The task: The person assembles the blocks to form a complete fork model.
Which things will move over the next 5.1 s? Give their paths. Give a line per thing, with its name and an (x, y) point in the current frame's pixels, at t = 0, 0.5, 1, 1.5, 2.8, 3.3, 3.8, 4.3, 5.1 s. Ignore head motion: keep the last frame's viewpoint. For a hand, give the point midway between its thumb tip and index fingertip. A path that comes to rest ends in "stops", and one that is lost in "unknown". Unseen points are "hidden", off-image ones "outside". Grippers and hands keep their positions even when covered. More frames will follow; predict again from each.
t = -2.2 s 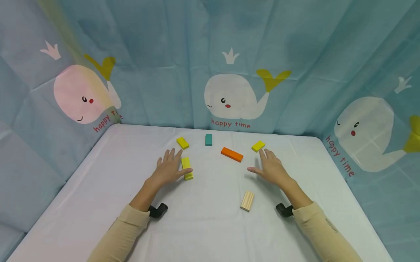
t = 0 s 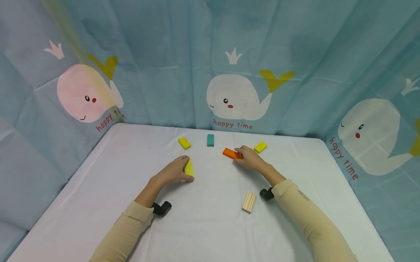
long yellow block: (188, 168) (188, 168) (189, 168) (189, 168) (200, 168) (210, 170) (215, 171) (220, 173) (221, 175)
left hand: (186, 169) (187, 169) (187, 170) (187, 170) (199, 170) (209, 172) (215, 173) (220, 175) (220, 176)

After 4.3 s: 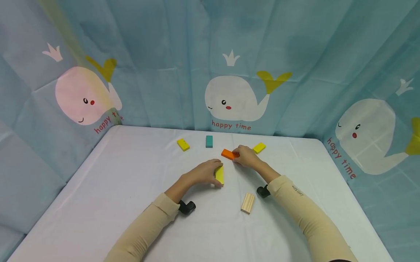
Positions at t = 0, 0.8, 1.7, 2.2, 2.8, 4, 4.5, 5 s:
long orange block: (231, 155) (231, 155) (231, 155) (231, 155) (229, 156) (220, 159) stops
right hand: (229, 158) (229, 158) (229, 158) (230, 158) (228, 158) (219, 160) stops

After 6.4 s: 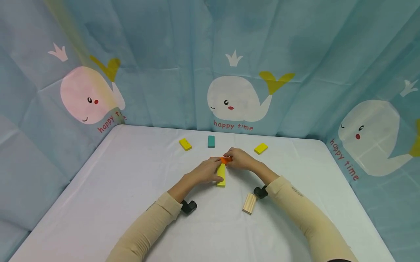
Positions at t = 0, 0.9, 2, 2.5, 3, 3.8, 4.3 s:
natural wood block: (249, 203) (249, 203) (249, 203) (249, 204) (250, 203) (239, 199) (231, 196)
right hand: (221, 161) (241, 183) (244, 208) (245, 208) (245, 207) (234, 203) (227, 201)

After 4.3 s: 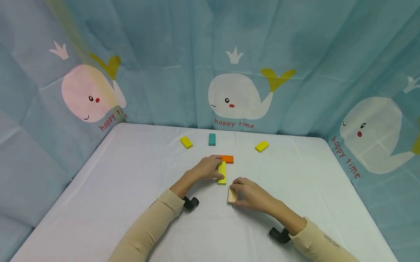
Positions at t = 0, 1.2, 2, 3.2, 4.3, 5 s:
natural wood block: (232, 194) (223, 191) stops
right hand: (228, 199) (218, 197) (218, 198) (217, 199) (236, 166) (247, 153)

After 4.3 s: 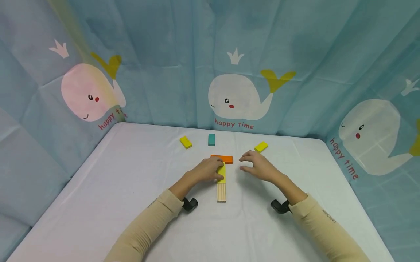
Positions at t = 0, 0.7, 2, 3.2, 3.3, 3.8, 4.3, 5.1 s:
right hand: (236, 166) (247, 153) (256, 147) stops

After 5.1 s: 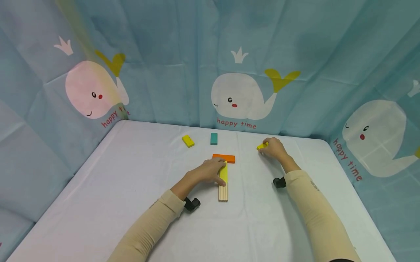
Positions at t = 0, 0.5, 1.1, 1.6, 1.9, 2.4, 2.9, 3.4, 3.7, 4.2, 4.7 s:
short yellow block: (263, 146) (262, 145) (255, 143) (249, 142) (245, 143) (240, 144) (236, 145) (234, 147) stops
right hand: (259, 147) (258, 147) (250, 144) (243, 144) (239, 144) (233, 145) (230, 147) (228, 149) stops

